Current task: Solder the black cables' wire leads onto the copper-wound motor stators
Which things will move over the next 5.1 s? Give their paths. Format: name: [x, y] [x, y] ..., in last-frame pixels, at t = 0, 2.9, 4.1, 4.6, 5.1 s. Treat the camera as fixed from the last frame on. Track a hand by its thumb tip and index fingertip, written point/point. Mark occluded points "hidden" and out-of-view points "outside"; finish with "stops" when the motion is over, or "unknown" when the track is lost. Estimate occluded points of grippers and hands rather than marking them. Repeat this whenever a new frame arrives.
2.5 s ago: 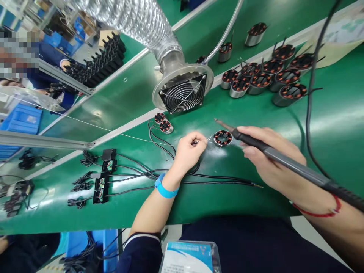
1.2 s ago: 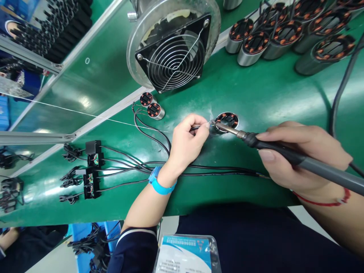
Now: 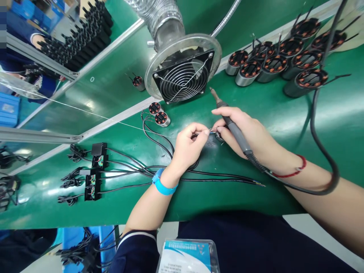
soldering iron: [234, 129] hidden hidden hidden [363, 108]
copper-wound motor stator: hidden [143, 91] [257, 112] [261, 102] [261, 102]
copper-wound motor stator: hidden [149, 79] [286, 106] [288, 96] [288, 96]
black cable with wire leads: [162, 168] [185, 167] stops
thin silver solder wire: [125, 124] [106, 121] hidden hidden [81, 122]
left hand: [207, 130]/[207, 134] [140, 90]/[150, 77] [263, 98]/[272, 107] [146, 119]/[153, 118] [141, 129]/[145, 133]

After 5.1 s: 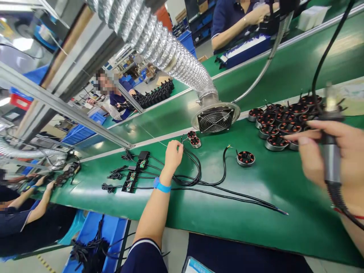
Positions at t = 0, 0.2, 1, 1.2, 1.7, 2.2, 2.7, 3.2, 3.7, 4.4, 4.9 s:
soldering iron: [331, 148] [263, 156] [245, 154] [244, 159] [256, 155] [257, 154] [255, 156] [254, 158] [252, 161] [255, 156] [270, 180]
copper-wound motor stator: [246, 159] [246, 159] [244, 159] [243, 159] [242, 159] [241, 160] [243, 161] [242, 160] [237, 162] [236, 158] [237, 158]
black cable with wire leads: [208, 184] [208, 184] [216, 190] [217, 193] [218, 195] [219, 197] [217, 198] [214, 197] [215, 196] [213, 194] [212, 195]
thin silver solder wire: [149, 134] [159, 138] [166, 138] [165, 138] [167, 139] [167, 141] [166, 145] [168, 141] [169, 139] [169, 140] [172, 143]
left hand: [181, 146]/[183, 149] [208, 148]/[208, 148] [233, 161]/[226, 161] [232, 161]/[226, 162] [236, 155]/[231, 161] [235, 153]/[236, 164] [237, 159]/[231, 164] [231, 158]/[227, 160] [230, 158]/[225, 160] [223, 158]/[223, 159] [224, 159]/[224, 161]
right hand: [298, 139]/[300, 121] [250, 152]/[242, 143] [238, 155]/[229, 149] [236, 157]/[227, 150] [238, 154]/[240, 140] [238, 154]/[241, 139] [239, 157]/[238, 142] [245, 155]/[236, 144] [238, 157]/[229, 145] [239, 153]/[233, 139] [250, 175]/[255, 172]

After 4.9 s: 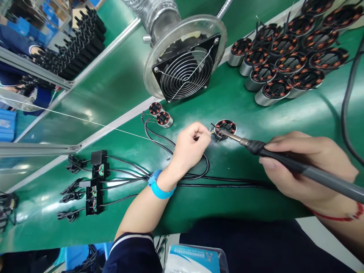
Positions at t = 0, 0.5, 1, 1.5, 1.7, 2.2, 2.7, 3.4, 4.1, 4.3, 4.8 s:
soldering iron: [290, 162] [284, 165] [282, 150] [238, 130] [239, 125] [242, 127] [243, 135] [255, 133] [286, 172] stops
thin silver solder wire: [125, 132] [132, 134] [132, 134] [128, 134] [125, 136] [125, 122] [127, 122] [131, 125] [138, 129] stops
left hand: [206, 135]/[208, 139] [206, 135]/[207, 138] [206, 133]/[207, 136] [207, 132]/[207, 136] [205, 127]/[205, 129] [211, 127]/[208, 132] [207, 132]/[209, 136] stops
right hand: [252, 155]/[262, 153] [250, 156]/[259, 154] [247, 145]/[242, 123] [220, 129]/[210, 113] [220, 129]/[215, 107] [217, 130]/[217, 107] [227, 132]/[213, 116] [229, 129]/[223, 105] [252, 163]/[254, 159] [254, 164]/[256, 160] [255, 164]/[255, 160]

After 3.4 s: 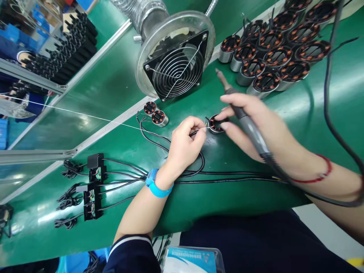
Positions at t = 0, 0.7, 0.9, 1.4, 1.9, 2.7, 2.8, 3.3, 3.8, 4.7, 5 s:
soldering iron: [247, 125] [279, 161] [278, 161] [279, 160] [272, 126] [228, 127] [227, 126] [231, 123] [242, 115] [234, 122] [239, 117]
copper-wound motor stator: [217, 124] [219, 123] [219, 123] [219, 123] [219, 123] [214, 127] [214, 126] [216, 125] [218, 125] [222, 137] [222, 137]
thin silver solder wire: [125, 124] [133, 128] [134, 129] [134, 129] [130, 129] [119, 128] stops
left hand: [202, 128]/[204, 131] [203, 130]/[205, 134] [203, 130]/[205, 133] [203, 130]/[205, 133] [204, 130]/[205, 133] [202, 127]/[203, 128] [203, 126]/[203, 129] [203, 127]/[204, 128] [204, 125]/[202, 124] [216, 122]/[203, 130] [214, 123]/[203, 130]
right hand: [223, 123]/[215, 100] [247, 154]/[248, 151] [249, 155]/[250, 151] [250, 156]/[249, 152] [230, 125]/[219, 111] [212, 130]/[199, 117] [210, 129]/[198, 117] [215, 129]/[207, 113] [218, 121]/[214, 101] [214, 122]/[201, 109] [212, 122]/[207, 101]

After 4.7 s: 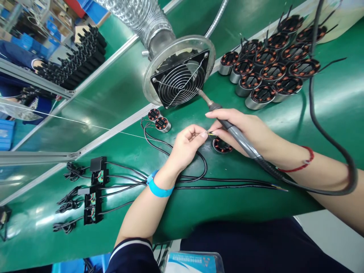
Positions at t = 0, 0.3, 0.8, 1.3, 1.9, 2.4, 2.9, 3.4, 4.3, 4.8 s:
soldering iron: [233, 130] [238, 126] [229, 136] [239, 130] [238, 125] [231, 129] [229, 129] [258, 124] [252, 150] [295, 103]
copper-wound motor stator: [222, 145] [222, 145] [217, 139] [223, 136] [223, 135] [217, 137] [217, 137] [163, 127] stops
black cable with wire leads: [196, 179] [197, 179] [195, 179] [193, 181] [193, 182] [191, 183] [192, 181] [171, 183] [169, 158] [169, 158]
thin silver solder wire: [125, 133] [125, 133] [124, 138] [122, 135] [122, 136] [121, 134] [122, 133] [92, 120] [95, 124] [111, 152]
left hand: [216, 130]/[205, 137] [215, 131]/[204, 137] [203, 130]/[199, 136] [210, 133]/[205, 138] [209, 133]/[205, 136] [209, 134]/[205, 137] [211, 133]/[203, 138] [159, 124]/[160, 128] [224, 150]/[217, 140] [201, 156]/[200, 164]
right hand: [215, 130]/[203, 118] [213, 129]/[208, 111] [215, 135]/[207, 119] [220, 132]/[214, 118] [215, 130]/[208, 120] [213, 131]/[202, 121] [210, 133]/[203, 123] [231, 120]/[226, 105] [225, 143]/[213, 136] [279, 106]/[260, 103]

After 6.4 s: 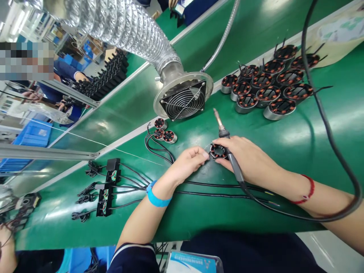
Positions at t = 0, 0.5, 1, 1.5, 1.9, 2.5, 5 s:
soldering iron: [229, 152] [230, 152] [230, 152] [234, 149] [279, 135] [290, 146] hidden
copper-wound motor stator: [218, 151] [219, 151] [218, 151] [222, 146] [226, 144] stops
black cable with wire leads: [202, 184] [202, 184] [202, 184] [202, 184] [183, 181] [180, 183] [177, 176]
thin silver solder wire: [128, 154] [128, 154] [127, 154] [129, 154] [138, 156] [134, 157] [139, 153]
left hand: [218, 151]/[205, 158] [222, 149]/[207, 160] [222, 152]/[207, 162] [222, 161]/[222, 161] [230, 175]/[225, 176] [230, 162]/[217, 166] [212, 148]/[211, 151]
right hand: [217, 156]/[211, 145] [217, 155]/[211, 144] [217, 154]/[212, 143] [225, 150]/[214, 138] [248, 135]/[245, 117] [244, 144]/[251, 121] unknown

